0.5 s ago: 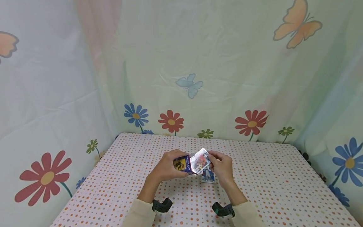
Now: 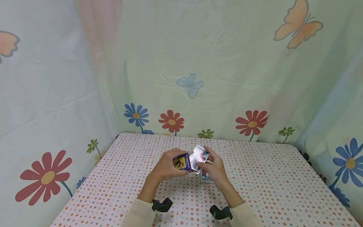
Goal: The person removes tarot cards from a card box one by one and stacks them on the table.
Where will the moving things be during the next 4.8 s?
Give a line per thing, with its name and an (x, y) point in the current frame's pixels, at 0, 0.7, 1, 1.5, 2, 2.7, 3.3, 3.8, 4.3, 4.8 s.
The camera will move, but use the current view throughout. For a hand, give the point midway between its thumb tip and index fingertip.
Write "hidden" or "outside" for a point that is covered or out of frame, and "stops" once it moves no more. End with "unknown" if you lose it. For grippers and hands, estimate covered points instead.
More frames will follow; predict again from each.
tarot card with red figure: (199, 158) (198, 159) (198, 159) (200, 160) (206, 160) (208, 165) (208, 169) stops
right hand: (209, 154) (209, 155) (209, 155) (212, 155) (219, 155) (219, 157) (218, 161) (216, 162) (217, 165) (216, 166)

